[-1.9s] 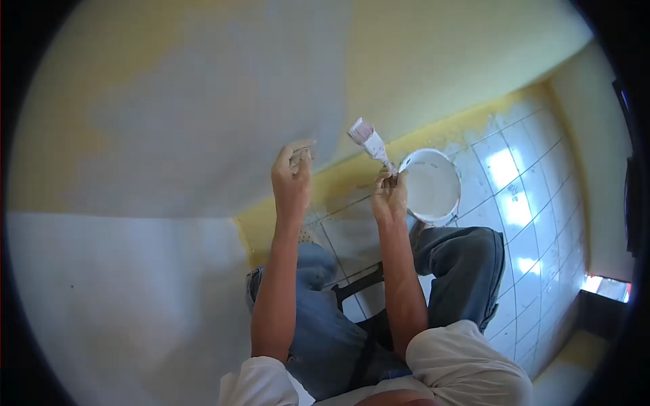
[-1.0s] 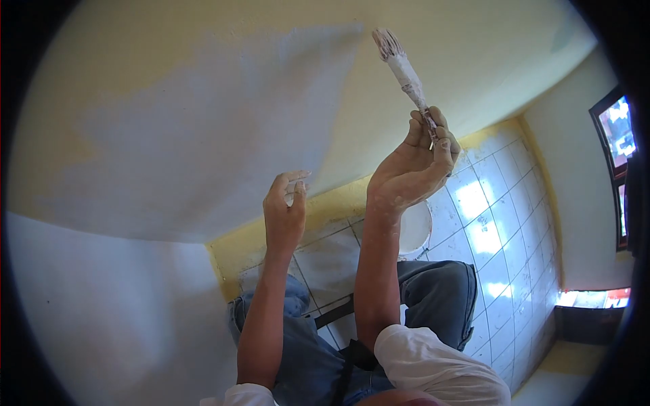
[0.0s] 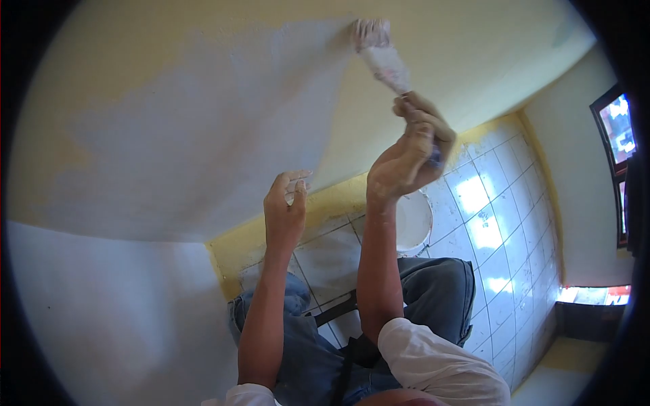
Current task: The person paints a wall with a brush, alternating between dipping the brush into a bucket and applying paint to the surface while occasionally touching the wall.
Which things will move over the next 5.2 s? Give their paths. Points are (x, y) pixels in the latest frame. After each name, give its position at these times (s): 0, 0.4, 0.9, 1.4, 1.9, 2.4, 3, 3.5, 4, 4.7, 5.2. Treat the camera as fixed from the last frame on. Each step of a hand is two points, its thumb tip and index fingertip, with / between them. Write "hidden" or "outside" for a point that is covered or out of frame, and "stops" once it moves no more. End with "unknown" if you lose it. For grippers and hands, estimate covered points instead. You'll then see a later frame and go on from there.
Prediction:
paint-covered paintbrush: (392, 74) (396, 72) (374, 113) (411, 65) (388, 119) (367, 121) (356, 147) (359, 141) (402, 82) (371, 116) (382, 194)
left hand: (301, 183)/(305, 174) (308, 182)/(312, 173) (316, 179)/(320, 171) (316, 179)/(320, 171) (315, 180)/(320, 172) (320, 180)/(325, 171) (321, 179)/(327, 170) (323, 178)/(329, 170) (321, 179)/(325, 171) (319, 180)/(324, 170) (344, 181)/(345, 174)
right hand: (429, 128)/(420, 116) (434, 122)/(424, 112) (401, 139)/(394, 136) (464, 108)/(450, 93) (424, 158)/(416, 150) (398, 133)/(390, 129) (376, 158)/(370, 159) (383, 159)/(377, 156) (445, 126)/(433, 111) (411, 157)/(402, 149) (394, 197)/(394, 196)

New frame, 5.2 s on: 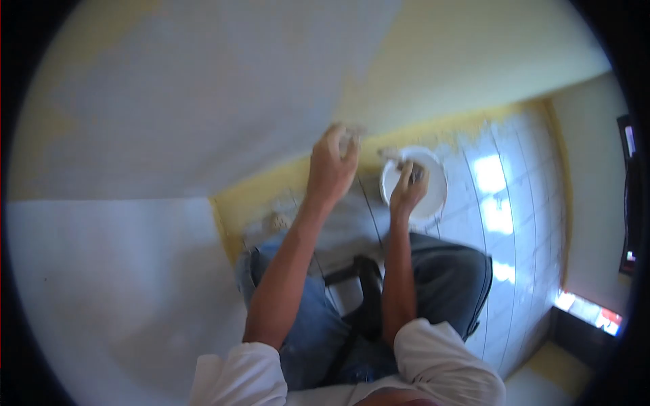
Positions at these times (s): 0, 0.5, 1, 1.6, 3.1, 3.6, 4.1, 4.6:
paint-covered paintbrush: (396, 157) (418, 178) (418, 185) (425, 189) (392, 86) (382, 92) (372, 108) (372, 90)
left hand: (354, 138)/(357, 130) (420, 152)/(422, 148) (431, 152)/(432, 151) (431, 150)/(433, 149) (305, 123)/(311, 111) stops
right hand: (409, 162)/(409, 161) (430, 157)/(425, 162) (419, 176)/(418, 176) (432, 159)/(429, 169) (428, 130)/(413, 119) (414, 112)/(399, 110) (406, 123)/(391, 123) (416, 109)/(398, 106)

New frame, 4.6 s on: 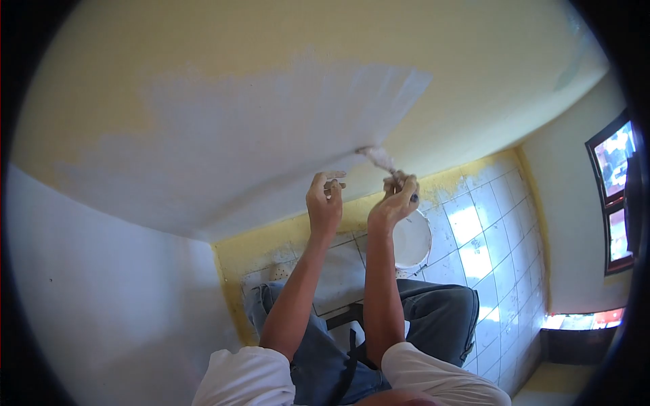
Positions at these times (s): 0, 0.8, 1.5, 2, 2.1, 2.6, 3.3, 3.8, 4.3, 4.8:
paint-covered paintbrush: (385, 162) (379, 180) (383, 165) (411, 142) (425, 142) (419, 201) (400, 239) (393, 244) (389, 246) (403, 237)
left hand: (334, 183)/(341, 177) (331, 177)/(338, 171) (334, 173)/(339, 167) (352, 173)/(358, 166) (353, 175)/(359, 167) (359, 196)/(364, 190) (420, 221)/(423, 220) (403, 221)/(405, 219) (401, 221)/(402, 220) (387, 217)/(391, 214)
right hand: (415, 177)/(402, 175) (407, 191)/(398, 189) (409, 190)/(398, 184) (443, 161)/(428, 156) (454, 171)/(439, 162) (435, 201)/(425, 203) (407, 227)/(405, 232) (401, 231)/(399, 236) (402, 229)/(397, 235) (422, 214)/(413, 220)

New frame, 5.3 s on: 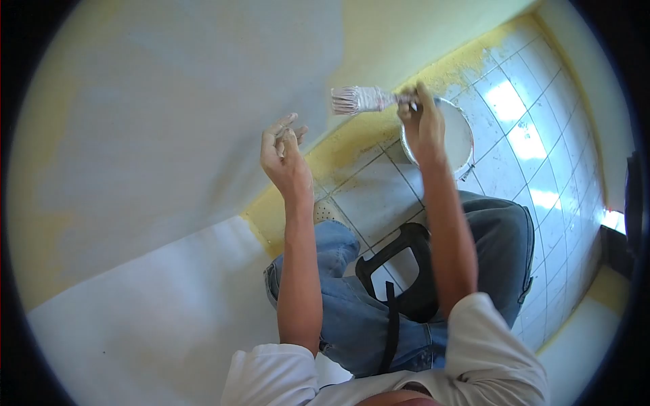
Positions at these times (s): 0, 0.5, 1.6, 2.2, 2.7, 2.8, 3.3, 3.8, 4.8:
paint-covered paintbrush: (376, 98) (362, 107) (361, 77) (366, 89) (360, 106) (379, 130) (503, 86) (469, 137) (444, 145)
left hand: (287, 132)/(291, 117) (285, 140)/(288, 126) (284, 139)/(290, 129) (279, 139)/(286, 126) (288, 133)/(294, 117) (291, 133)/(297, 115) (382, 115)/(390, 106) (439, 138)/(442, 131) (428, 127)/(429, 122)
right hand: (422, 84)/(410, 89) (397, 118)/(385, 114) (416, 108)/(396, 99) (417, 98)/(401, 97) (408, 116)/(388, 117) (411, 134)/(397, 134) (537, 106)/(523, 96) (485, 128)/(479, 129) (448, 143)/(448, 140)

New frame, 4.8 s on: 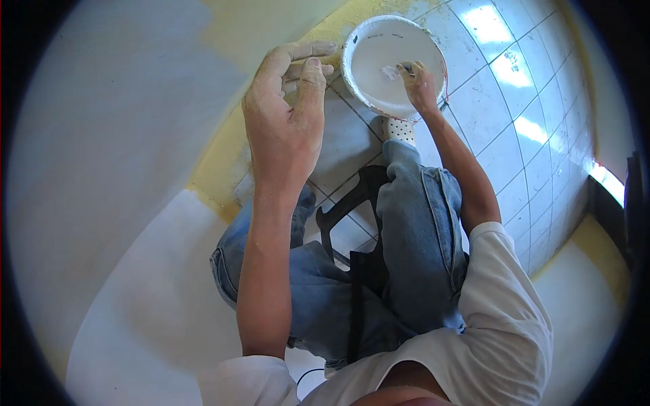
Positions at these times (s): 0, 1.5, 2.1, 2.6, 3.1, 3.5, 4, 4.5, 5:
paint-covered paintbrush: (396, 71) (416, 52) (435, 57) (408, 77) (406, 65) (276, 65) (278, 59) (273, 76) (265, 49)
left hand: (318, 61)/(326, 51) (327, 64)/(342, 48) (213, 76)/(230, 53) (257, 81)/(272, 65) (196, 101)/(205, 78) (151, 135)/(152, 110) (141, 138)/(145, 114) (146, 136)/(146, 110) (155, 132)/(156, 107)
right hand: (401, 68)/(401, 65) (427, 39)/(427, 41) (479, 57)/(466, 61) (449, 80)/(437, 78) (433, 101)/(419, 90) (320, 86)/(306, 79) (312, 85)/(305, 80) (305, 89)/(301, 88) (314, 75)/(303, 73)

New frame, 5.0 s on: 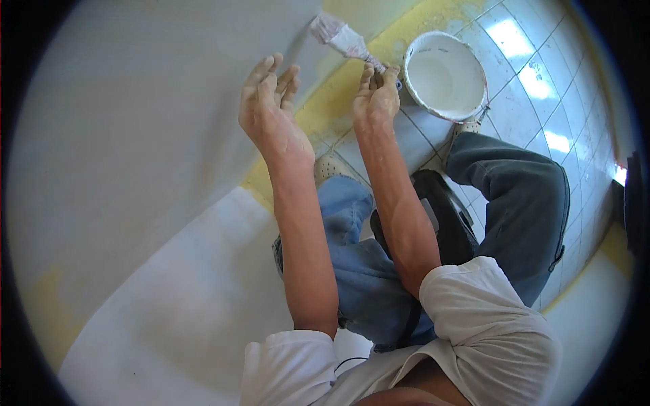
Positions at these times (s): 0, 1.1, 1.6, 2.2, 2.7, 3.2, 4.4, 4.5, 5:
paint-covered paintbrush: (350, 44) (346, 80) (339, 75) (335, 78) (333, 86) (328, 82) (339, 49) (344, 70) outside
left hand: (270, 77)/(267, 60) (310, 64)/(297, 52) (322, 62)/(309, 49) (319, 64)/(307, 51) (313, 65)/(300, 52) unknown
right hand: (394, 69)/(383, 68) (370, 91)/(369, 89) (366, 90)/(362, 89) (363, 94)/(359, 92) (357, 94)/(354, 94) (355, 90)/(349, 89) (377, 63)/(372, 62) (373, 76)/(370, 76) (410, 23)/(394, 17)

